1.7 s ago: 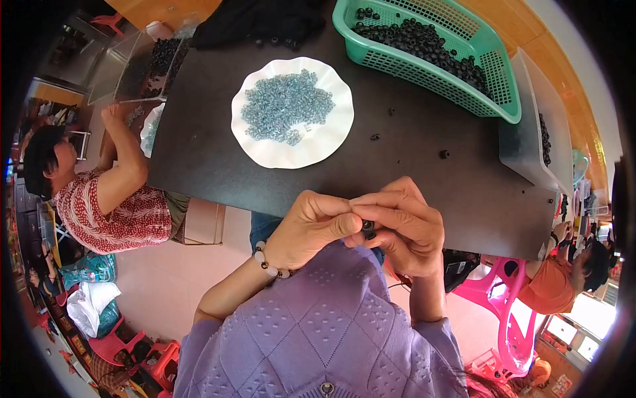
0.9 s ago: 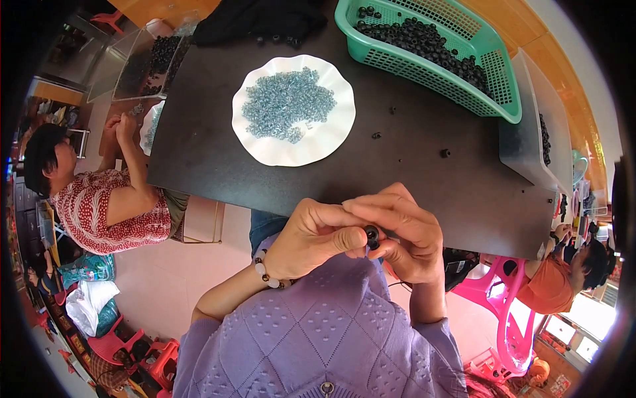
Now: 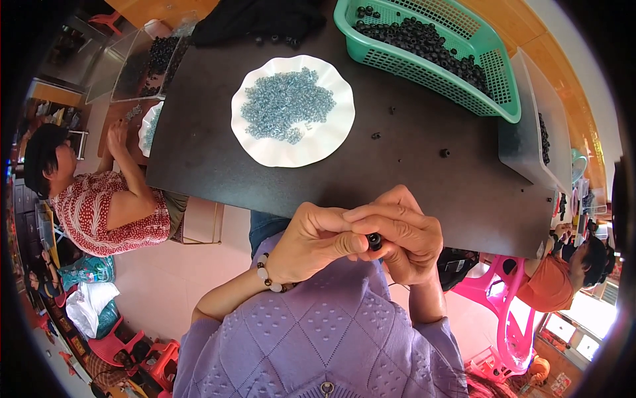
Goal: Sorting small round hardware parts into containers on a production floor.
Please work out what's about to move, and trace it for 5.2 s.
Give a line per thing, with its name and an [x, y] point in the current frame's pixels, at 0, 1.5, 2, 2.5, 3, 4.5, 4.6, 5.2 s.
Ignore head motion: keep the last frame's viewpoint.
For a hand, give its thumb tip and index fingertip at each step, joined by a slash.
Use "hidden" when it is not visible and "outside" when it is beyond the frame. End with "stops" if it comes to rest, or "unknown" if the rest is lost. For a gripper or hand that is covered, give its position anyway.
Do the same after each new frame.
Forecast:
black round plastic part: [374, 241] [369, 208] [369, 200] [365, 197] [370, 199] [384, 199] [391, 196] hidden
left hand: [367, 242]/[372, 245] [362, 209]/[373, 207] [361, 199]/[372, 201] [362, 201]/[373, 191] [363, 202]/[372, 200] [356, 195]/[369, 201] [354, 193]/[368, 199] [341, 188]/[355, 193]
right hand: [368, 253]/[358, 224] [378, 239]/[373, 182] [366, 228]/[372, 185] [382, 214]/[391, 194] [379, 207]/[390, 204] [379, 210]/[390, 190] [386, 206]/[396, 188] [552, 132]/[558, 127]

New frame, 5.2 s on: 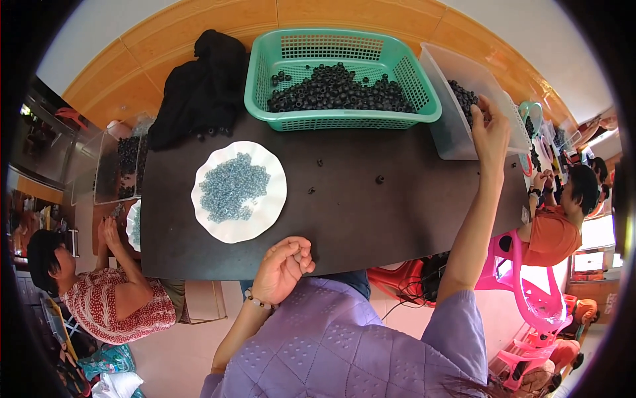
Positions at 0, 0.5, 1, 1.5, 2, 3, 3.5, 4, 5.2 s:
black round plastic part: [380, 180] [380, 180] [380, 180] [370, 184] [316, 242] [308, 255] [298, 252] [282, 247] [283, 245]
left hand: [293, 244]/[306, 244] [295, 242]/[309, 241] [295, 243]/[309, 241] [297, 242]/[310, 241] [305, 242]/[325, 242] [300, 249]/[313, 247] [289, 252]/[303, 248] [276, 249]/[288, 243] [275, 247]/[285, 236]
right hand: [476, 106]/[482, 97] [388, 153]/[388, 146] [385, 174]/[386, 166] [376, 192]/[377, 180] [321, 248]/[320, 237] [314, 258]/[312, 248] [309, 244]/[300, 231] [266, 202]/[264, 199] [295, 246]/[296, 241]

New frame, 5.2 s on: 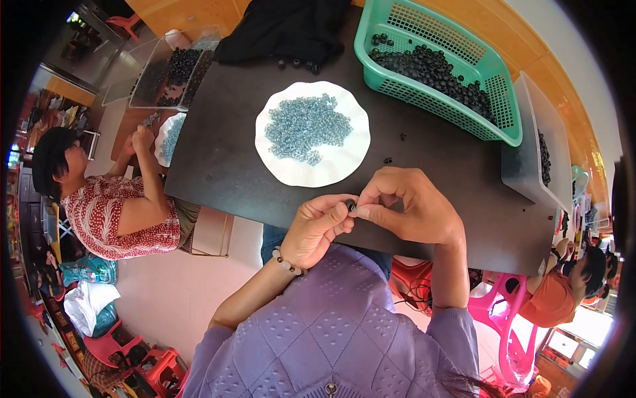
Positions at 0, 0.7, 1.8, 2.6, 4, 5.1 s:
black round plastic part: [350, 206] [351, 205] [353, 206] [357, 205] [373, 213] [373, 218]
small black insert: [388, 160] [388, 160] [388, 160] [399, 171] [382, 217] [380, 220]
left hand: [338, 205]/[351, 197] [341, 208]/[353, 200] [343, 203]/[355, 204] [345, 202]/[360, 202] [360, 209]/[374, 208] [360, 213]/[371, 212]
right hand: [366, 212]/[368, 208] [361, 209]/[372, 197] [411, 162]/[407, 154] [404, 171]/[404, 170] [390, 222]/[392, 212] [388, 225]/[389, 217]

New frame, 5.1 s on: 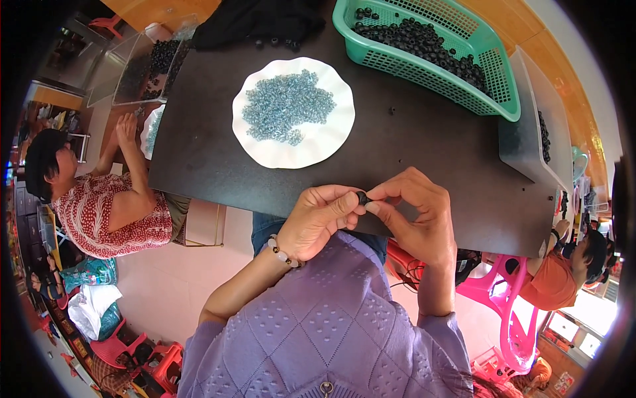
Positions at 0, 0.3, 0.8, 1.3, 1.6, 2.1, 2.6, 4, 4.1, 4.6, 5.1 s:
black round plastic part: [361, 198] [361, 198] [362, 200] [366, 206] [365, 212] [364, 214] [363, 208] [372, 238] [371, 241] [375, 245] [372, 225]
left hand: [346, 194]/[359, 191] [346, 192]/[361, 194] [348, 196]/[361, 194] [356, 203]/[364, 201] [349, 204]/[363, 202] [350, 202]/[363, 207] [343, 198]/[354, 215] [355, 234]/[378, 234] [356, 238]/[378, 235] [365, 251]/[380, 238] [360, 230]/[378, 219]
right hand: [376, 205]/[378, 197] [380, 208]/[382, 198] [377, 209]/[379, 199] [373, 225]/[363, 189] [370, 230]/[363, 195] [375, 228]/[364, 192] [379, 223]/[367, 193] [371, 249]/[361, 217] [371, 250]/[360, 220] [374, 255]/[363, 228] [373, 241]/[359, 205]

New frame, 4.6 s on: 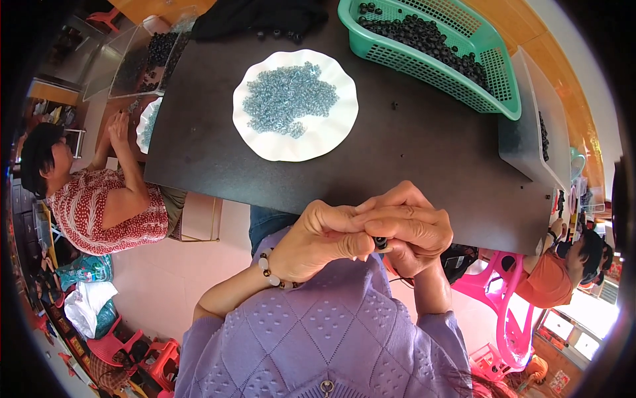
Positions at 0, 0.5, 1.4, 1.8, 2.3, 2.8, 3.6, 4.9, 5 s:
black round plastic part: [381, 242] [377, 221] [377, 201] [420, 188] hidden hidden hidden hidden hidden
green plastic basket of black parts: [430, 50] [430, 50] [430, 50] [430, 50] [430, 50] [430, 50] [429, 38] [424, 30] [425, 31]
left hand: [370, 247]/[385, 234] [365, 226]/[382, 215] [363, 200]/[373, 209] [386, 183]/[400, 194] [361, 176]/[378, 180] [364, 179]/[380, 182] [411, 108]/[425, 130] [426, 84]/[421, 84] [425, 83]/[421, 84]
right hand: [379, 251]/[368, 224] [378, 238]/[364, 201] [380, 212]/[374, 188] [420, 202]/[416, 178] [560, 143]/[566, 137] [524, 105]/[522, 100] [450, 90]/[453, 71] [473, 74]/[480, 75] [468, 71]/[475, 72]

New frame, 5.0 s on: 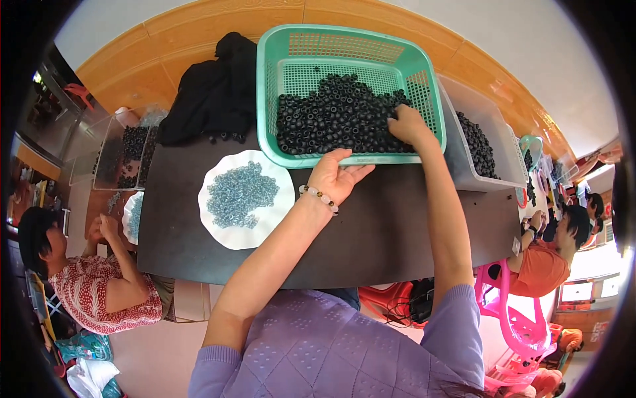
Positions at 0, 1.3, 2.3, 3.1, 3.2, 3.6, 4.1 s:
handful of black round parts: hidden hidden hidden hidden hidden [368, 114] [397, 125]
left hand: [350, 151]/[350, 151] [349, 153]/[348, 153] [348, 150]/[347, 148] [346, 148]/[344, 145] [346, 147]/[344, 145] [344, 144]/[343, 142] [343, 139]/[344, 140]
right hand: [393, 121]/[401, 118] [376, 100]/[377, 103] [343, 128]/[354, 134] [332, 126]/[347, 129] [336, 118]/[349, 125] [355, 100]/[364, 115] [391, 107]/[390, 126]

